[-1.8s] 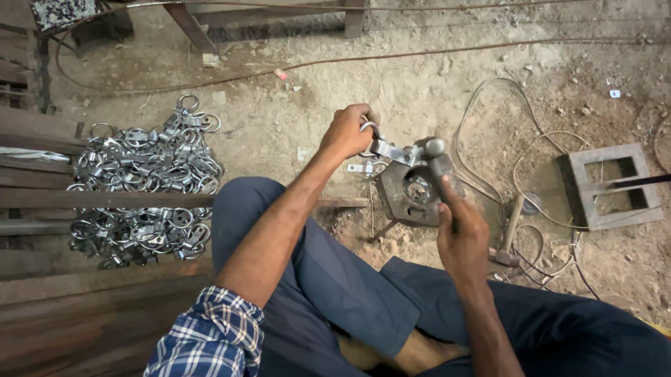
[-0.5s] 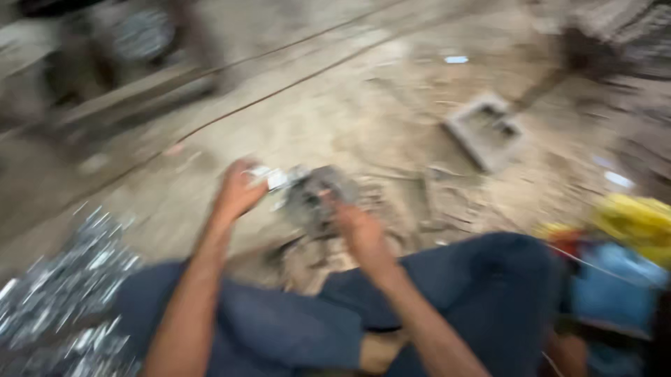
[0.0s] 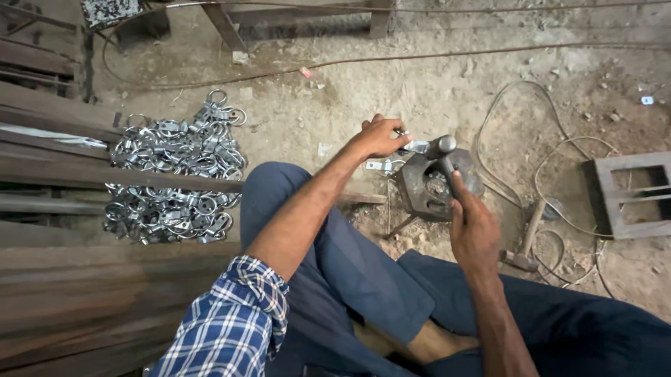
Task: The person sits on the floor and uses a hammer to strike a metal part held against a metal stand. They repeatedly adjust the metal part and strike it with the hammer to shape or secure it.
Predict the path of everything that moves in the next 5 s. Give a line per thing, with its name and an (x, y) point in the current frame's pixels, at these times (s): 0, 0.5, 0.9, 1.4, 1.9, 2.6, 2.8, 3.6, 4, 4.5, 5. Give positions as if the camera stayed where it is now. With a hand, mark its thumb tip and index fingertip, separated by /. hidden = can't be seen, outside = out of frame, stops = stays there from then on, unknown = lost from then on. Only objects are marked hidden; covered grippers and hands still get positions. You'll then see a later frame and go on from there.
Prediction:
left hand: (412, 141)/(405, 134) (414, 142)/(402, 135) (407, 138)/(398, 136) (409, 139)/(400, 137) (412, 135)/(403, 135) (411, 134)/(406, 134) (410, 135)/(406, 134) (411, 138)/(403, 141) (410, 138)/(403, 140) (394, 131)/(409, 123) (395, 116)/(399, 122)

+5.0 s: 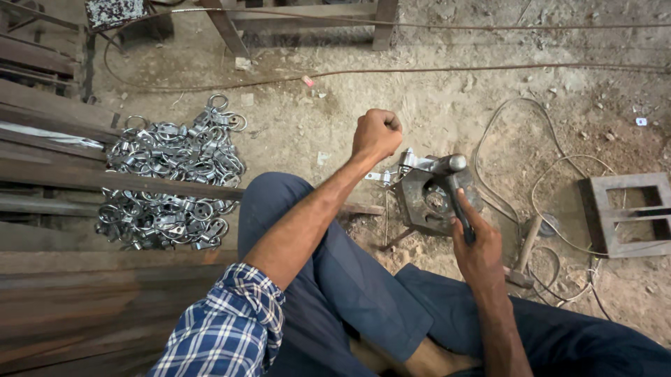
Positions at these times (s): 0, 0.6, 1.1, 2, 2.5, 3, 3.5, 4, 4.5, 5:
left hand: (395, 129)/(399, 135) (392, 129)/(400, 130) (381, 134)/(399, 122) (394, 129)/(403, 122) (377, 137)/(406, 122) (379, 139)/(405, 121) (384, 135)/(404, 120) (400, 131)/(389, 123) (402, 131)/(395, 127) (402, 132)/(397, 132)

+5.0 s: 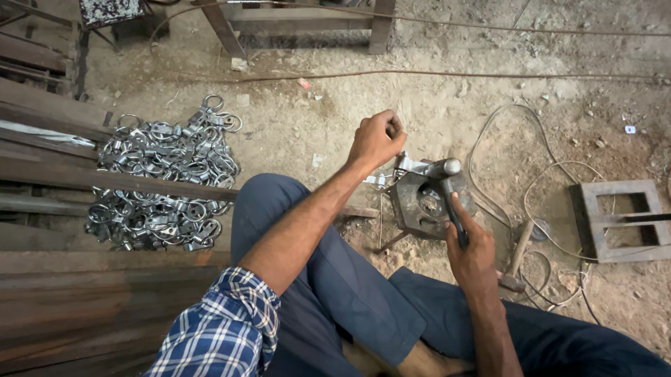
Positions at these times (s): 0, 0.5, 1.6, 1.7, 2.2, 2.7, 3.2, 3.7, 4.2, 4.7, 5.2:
steel ring with bracket: (405, 164) (405, 164) (407, 160) (406, 160) (407, 159) (409, 155) (410, 155) (412, 153) stops
left hand: (402, 133)/(397, 133) (403, 133)/(401, 132) (411, 164)/(411, 156) (411, 164)/(412, 155) (409, 165)/(410, 156) (406, 156)/(402, 149) (408, 156)/(403, 150) (411, 155)/(406, 165) (414, 152)/(406, 160) (411, 152)/(409, 151) (413, 155)/(406, 151)

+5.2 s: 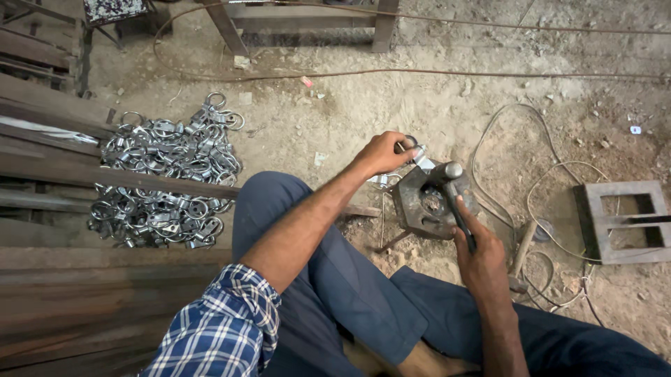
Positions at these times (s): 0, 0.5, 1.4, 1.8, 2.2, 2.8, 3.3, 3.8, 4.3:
ball-peen hammer with dark handle: (453, 199) (453, 199) (455, 201) (454, 201) (453, 200) (453, 200) (456, 199) (468, 195) (465, 196)
left hand: (416, 155)/(409, 151) (418, 154)/(410, 150) (420, 155)/(409, 147) (417, 152)/(411, 145) (422, 139)/(426, 112) (416, 151)/(403, 123) (414, 158)/(395, 142) stops
right hand: (454, 230)/(459, 198) (454, 230)/(460, 198) (454, 231)/(462, 200) (456, 233)/(462, 202) (454, 232)/(460, 201) (453, 232)/(460, 201) (456, 231)/(463, 198) (468, 226)/(474, 194) (462, 226)/(471, 194)

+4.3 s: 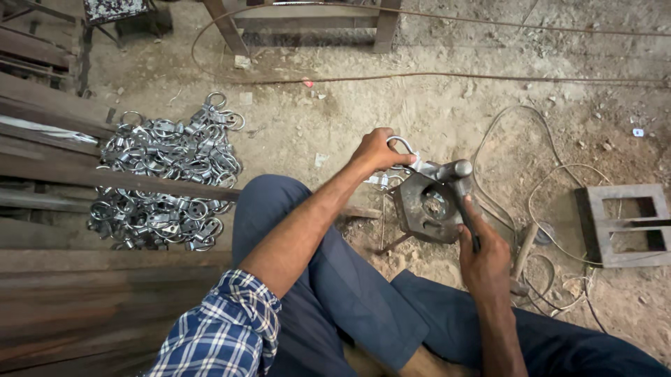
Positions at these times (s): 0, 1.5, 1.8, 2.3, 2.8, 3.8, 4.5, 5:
left hand: (414, 162)/(394, 150) (412, 163)/(391, 148) (412, 162)/(390, 150) (413, 162)/(390, 147) (412, 163)/(391, 148) (404, 137)/(406, 136) stops

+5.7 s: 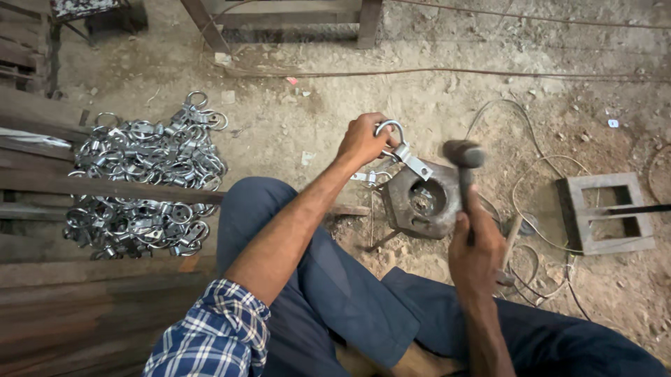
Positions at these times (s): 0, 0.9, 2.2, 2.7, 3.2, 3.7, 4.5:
ball-peen hammer with dark handle: (467, 188) (453, 189) (454, 190) (453, 191) (454, 192) (438, 192) (436, 190)
right hand: (463, 216)/(474, 186) (452, 223)/(459, 188) (450, 223)/(461, 189) (451, 222)/(462, 188) (451, 223)/(461, 190) (438, 225)/(444, 190) (439, 223)/(444, 188)

